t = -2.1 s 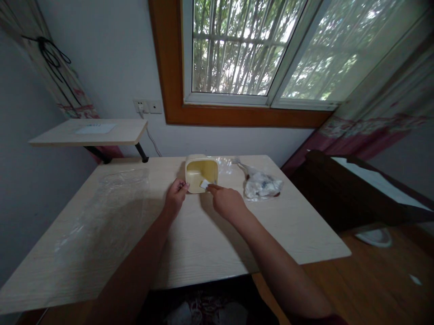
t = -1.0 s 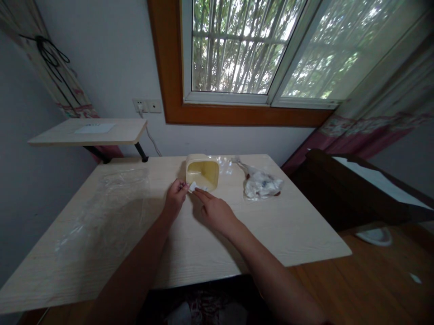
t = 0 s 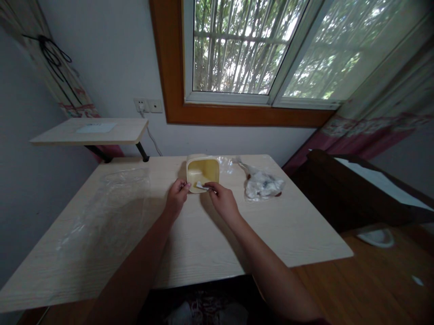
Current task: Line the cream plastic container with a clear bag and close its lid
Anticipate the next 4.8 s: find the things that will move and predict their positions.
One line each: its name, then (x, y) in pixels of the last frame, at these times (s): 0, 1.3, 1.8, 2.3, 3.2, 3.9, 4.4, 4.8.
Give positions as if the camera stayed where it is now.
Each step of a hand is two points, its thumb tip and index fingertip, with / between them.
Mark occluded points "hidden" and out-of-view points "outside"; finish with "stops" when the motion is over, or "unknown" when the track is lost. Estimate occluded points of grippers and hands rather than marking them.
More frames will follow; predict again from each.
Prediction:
right hand: (210, 190)/(204, 185) (202, 197)/(198, 189) (194, 199)/(196, 188) (192, 201)/(194, 186) (195, 205)/(195, 188) (197, 206)/(196, 188) (205, 202)/(203, 187) (202, 204)/(201, 188)

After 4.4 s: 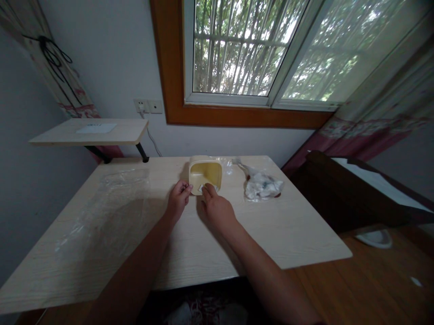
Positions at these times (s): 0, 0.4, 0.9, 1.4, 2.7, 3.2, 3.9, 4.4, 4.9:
cream plastic container: (205, 175) (204, 174) (203, 174) (200, 172) stops
small white wipe: (203, 187) (199, 188) (194, 189) (204, 185) (209, 180) (200, 186) (203, 184) (191, 189) (193, 188)
left hand: (193, 186)/(188, 190) (192, 185)/(188, 190) (192, 186)/(188, 189) (190, 184)/(187, 188) (182, 180)/(177, 183) (183, 181)/(179, 184) (185, 181)/(180, 185) stops
right hand: (205, 203)/(203, 188) (202, 205)/(201, 189) (200, 205)/(195, 190) (211, 194)/(204, 186) (213, 191)/(208, 186) (200, 203)/(198, 187) (206, 202)/(201, 186) (197, 206)/(191, 189) (197, 207)/(193, 189)

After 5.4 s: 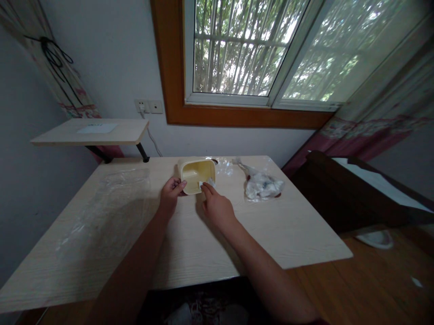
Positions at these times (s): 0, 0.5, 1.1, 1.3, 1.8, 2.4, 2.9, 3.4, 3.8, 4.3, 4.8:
small white wipe: (203, 184) (190, 188) (188, 190) (194, 187) (188, 189) (191, 187) (202, 184) (198, 185) (194, 187) (198, 185) (189, 188)
right hand: (205, 203)/(202, 186) (197, 206)/(191, 188) (194, 207)/(189, 188) (198, 204)/(194, 187) (195, 206)/(190, 188) (197, 205)/(192, 188) (205, 200)/(200, 186) (200, 203)/(195, 186) (199, 202)/(193, 187) (205, 196)/(198, 188) (196, 193)/(191, 192)

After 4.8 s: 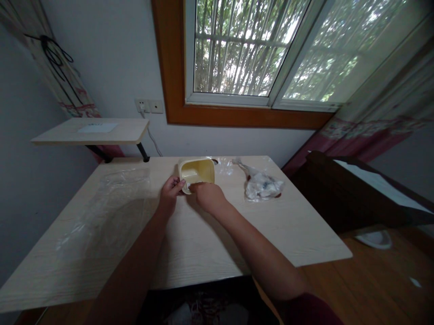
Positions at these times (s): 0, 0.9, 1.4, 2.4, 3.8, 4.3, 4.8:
small white wipe: (190, 188) hidden hidden hidden hidden (190, 188) (204, 186)
right hand: (197, 193)/(192, 192) (201, 185)/(201, 187) (198, 191)/(194, 191) unknown

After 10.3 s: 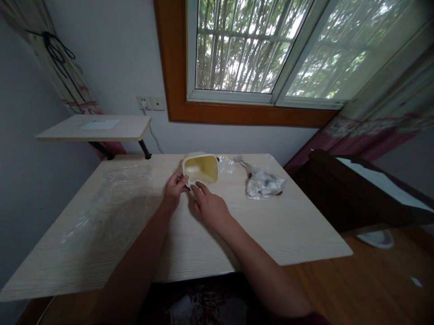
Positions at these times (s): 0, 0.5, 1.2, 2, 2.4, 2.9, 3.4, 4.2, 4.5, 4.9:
small white wipe: (190, 185) (202, 182) (194, 184) (200, 185) (203, 184) (196, 184) (200, 184) (201, 182) (193, 183) (202, 181)
right hand: (196, 202)/(193, 185) (207, 195)/(204, 183) (199, 191)/(197, 183) (207, 190)/(201, 187) (212, 188)/(206, 185) (202, 196)/(199, 182) (207, 197)/(201, 184) (206, 197)/(201, 183) (197, 199)/(193, 182) (205, 198)/(204, 182)

